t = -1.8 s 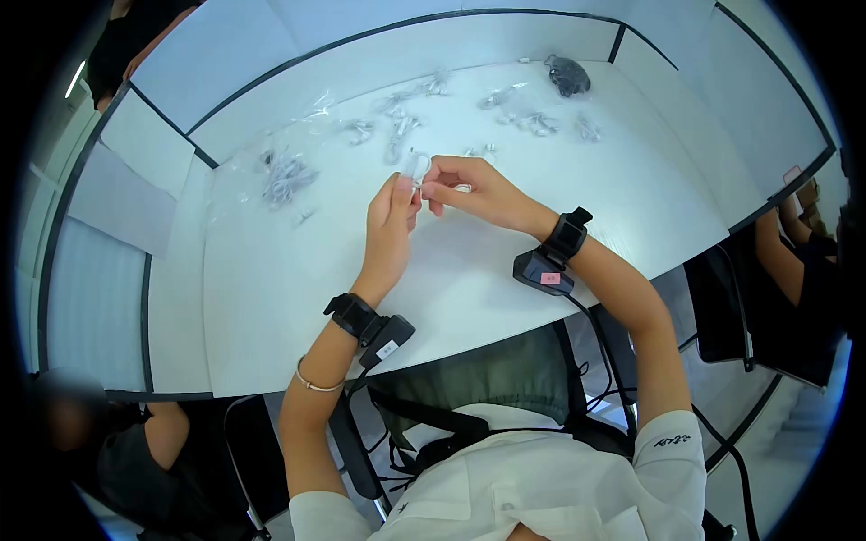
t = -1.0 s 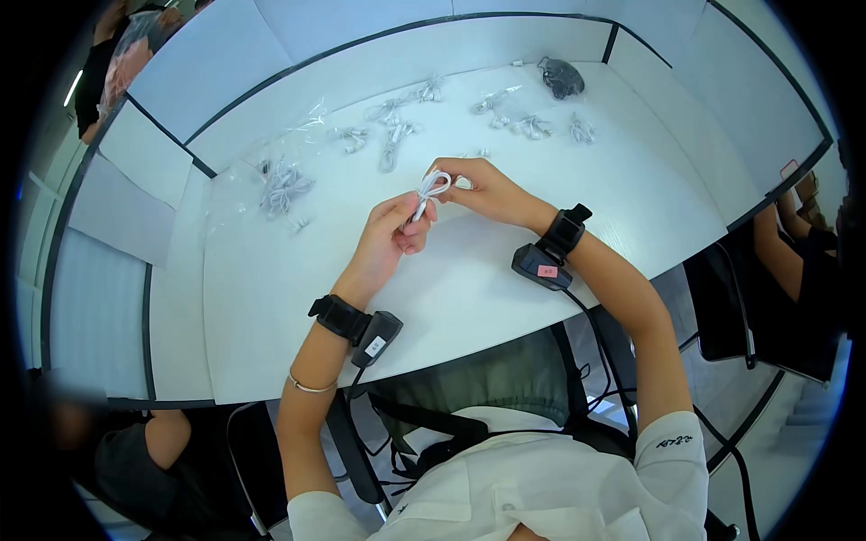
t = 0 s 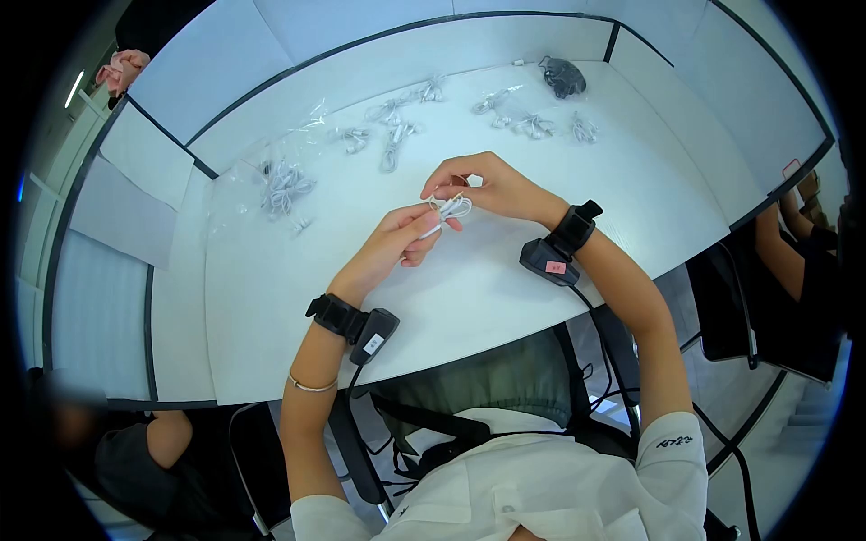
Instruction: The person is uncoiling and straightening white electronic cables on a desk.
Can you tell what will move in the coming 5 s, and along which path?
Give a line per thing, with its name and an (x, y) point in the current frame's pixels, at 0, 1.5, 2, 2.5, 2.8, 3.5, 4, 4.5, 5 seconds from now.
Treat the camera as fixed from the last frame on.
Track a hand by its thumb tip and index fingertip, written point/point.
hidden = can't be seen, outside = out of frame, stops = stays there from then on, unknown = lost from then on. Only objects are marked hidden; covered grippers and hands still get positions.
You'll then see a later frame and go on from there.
white coiled earphone cable: (445, 211) (437, 220) (440, 207) (443, 199) (433, 183) (416, 179) (423, 187) (423, 192) (402, 182)
left hand: (438, 211)/(453, 232) (447, 228)/(451, 237) (445, 214)/(439, 216) (442, 211)/(444, 214) (427, 197)/(436, 217) (410, 190)/(418, 196) (423, 198)/(420, 208) (423, 198)/(422, 211) (392, 190)/(402, 193)
right hand: (442, 195)/(430, 195) (426, 205)/(413, 208) (442, 176)/(426, 179) (449, 162)/(435, 162) (451, 155)/(441, 156) (429, 188)/(430, 196) (436, 172)/(453, 196) (443, 190)/(438, 182) (432, 202)/(425, 196)

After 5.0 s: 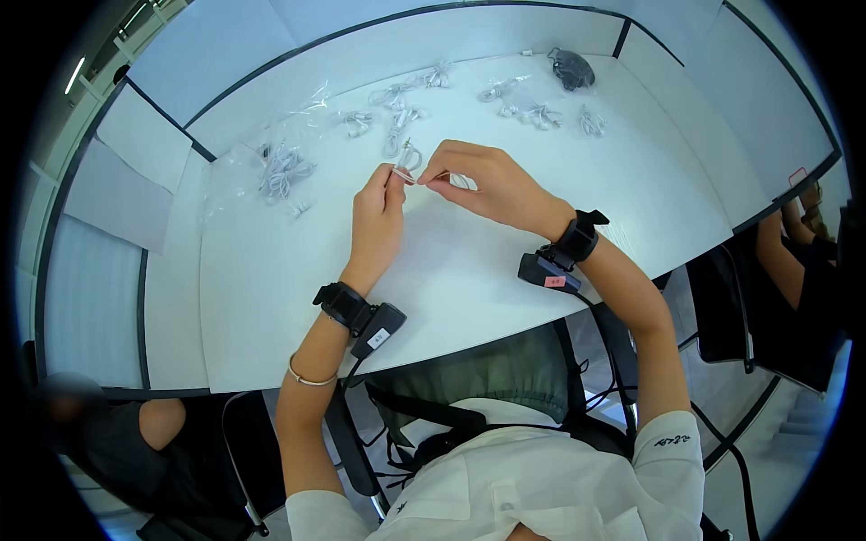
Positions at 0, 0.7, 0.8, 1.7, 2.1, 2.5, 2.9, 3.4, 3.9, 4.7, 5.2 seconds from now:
white coiled earphone cable: (407, 168) (412, 165) (410, 165) (418, 162) (419, 165) (417, 168) (415, 171) (427, 189) (441, 203) (437, 201) (434, 196)
left hand: (396, 176)/(406, 180) (404, 179)/(404, 171) (402, 179)/(402, 172) (415, 167)/(428, 186) (404, 164)/(421, 186) (399, 166)/(413, 183) (397, 165)/(419, 183) (407, 179)/(423, 206) (425, 193)/(439, 218) (438, 208)/(426, 204) (439, 204)/(424, 196)
right hand: (438, 190)/(431, 183) (428, 173)/(430, 196) (427, 175)/(431, 198) (437, 167)/(438, 177) (433, 182)/(443, 184) (432, 178)/(439, 179) (432, 173)/(435, 173) (436, 188)/(433, 179) (449, 196)/(434, 191) (454, 199)/(458, 197) (441, 187)/(442, 183)

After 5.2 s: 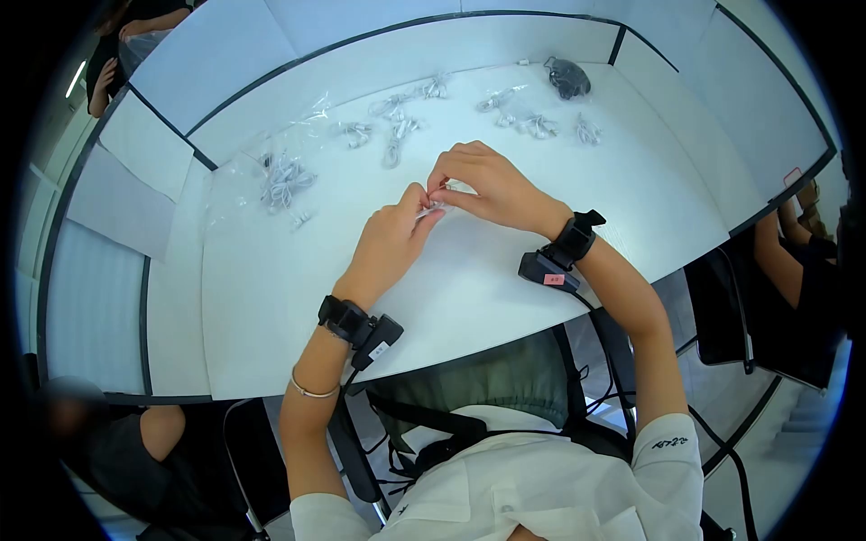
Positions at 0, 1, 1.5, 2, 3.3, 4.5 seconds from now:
white coiled earphone cable: (433, 206) (423, 197) (416, 188) (422, 186) (383, 162) (405, 165)
left hand: (438, 213)/(424, 205) (431, 201)/(417, 199) (415, 195)/(405, 186) (421, 193)/(419, 190) (367, 163)/(375, 183) (395, 170)/(395, 186)
right hand: (440, 196)/(441, 193) (438, 198)/(445, 193) (438, 199)/(440, 196) (446, 195)/(449, 191) (437, 196)/(427, 189) (490, 134)/(496, 135)

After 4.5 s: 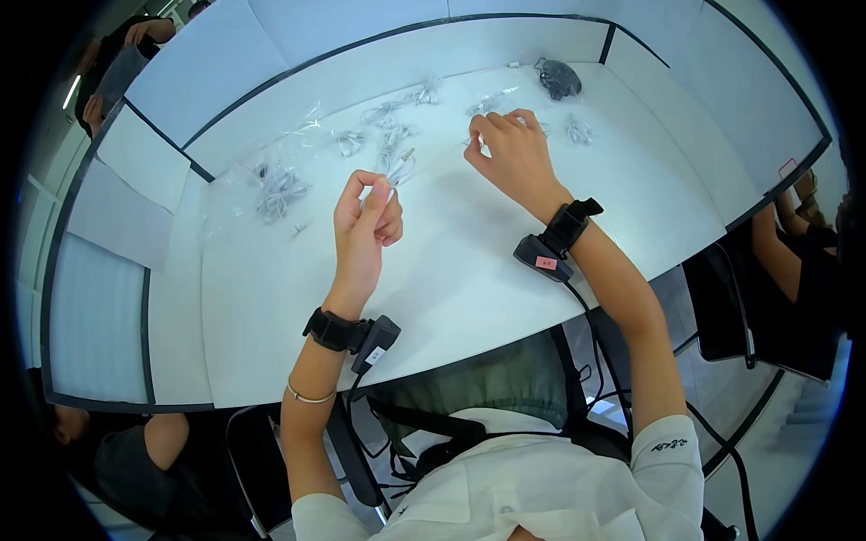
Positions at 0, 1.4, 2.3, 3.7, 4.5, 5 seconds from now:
white coiled earphone cable: (395, 173) (358, 171) (396, 180) (401, 184) (402, 181) (407, 174)
left hand: (383, 178)/(384, 195) (349, 177)/(356, 187) (387, 183)/(390, 197) (383, 183)/(392, 194) (388, 179)/(397, 175) (406, 193)/(405, 173)
right hand: (479, 139)/(485, 139) (497, 152)/(488, 142) (417, 183)/(418, 186) (409, 195)/(408, 195) (412, 190)/(413, 195) (418, 177)/(417, 178)

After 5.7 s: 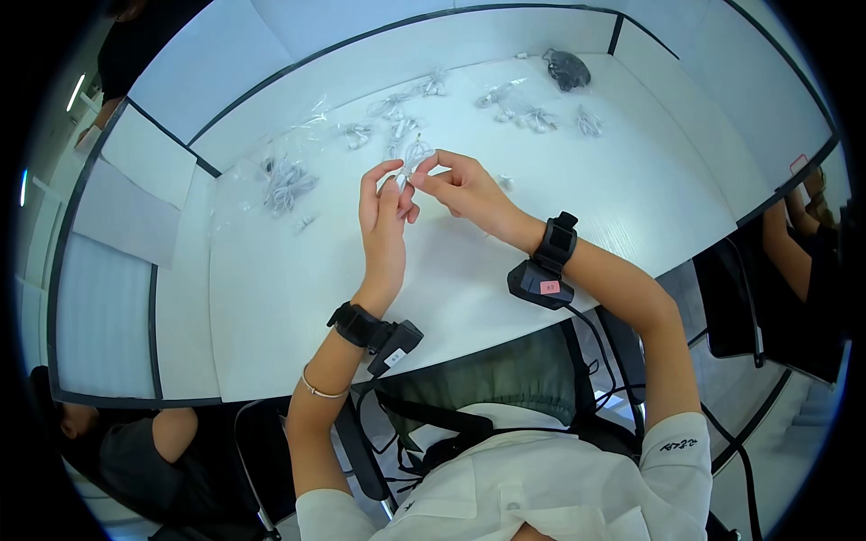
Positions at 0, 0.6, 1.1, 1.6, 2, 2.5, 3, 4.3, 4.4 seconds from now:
left hand: (392, 180)/(404, 165) (393, 183)/(402, 173) (410, 182)/(412, 175) (395, 180)/(403, 172) (395, 185)/(402, 178) (397, 175)/(415, 192) (392, 174)/(416, 197) (399, 177)/(411, 216) (398, 180)/(420, 209)

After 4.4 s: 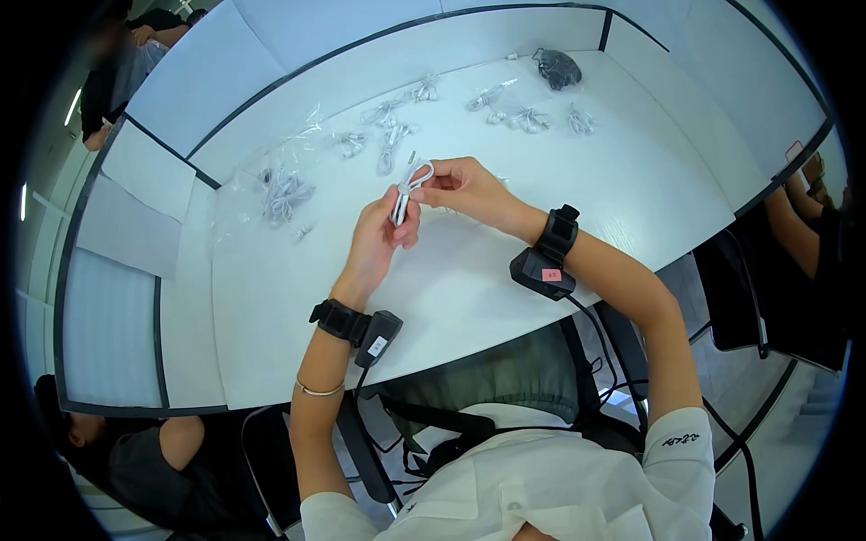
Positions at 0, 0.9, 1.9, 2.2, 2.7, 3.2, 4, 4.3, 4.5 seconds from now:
white coiled earphone cable: (407, 189) (408, 180) (401, 183) (367, 183) (370, 185) (415, 182) (390, 185) (396, 180) (401, 181)
left hand: (390, 186)/(412, 214) (394, 184)/(400, 196) (391, 184)/(406, 193) (358, 180)/(376, 187) (361, 181)/(376, 189) (398, 186)/(408, 197) (379, 180)/(394, 190) (382, 180)/(396, 190) (387, 182)/(400, 191)
right hand: (417, 195)/(406, 189) (412, 196)/(413, 192) (442, 192)/(438, 185) (485, 141)/(480, 139) (494, 171)/(483, 151) (452, 165)/(424, 171) (427, 211)/(457, 208) (426, 220)/(427, 202) (428, 197)/(418, 194)

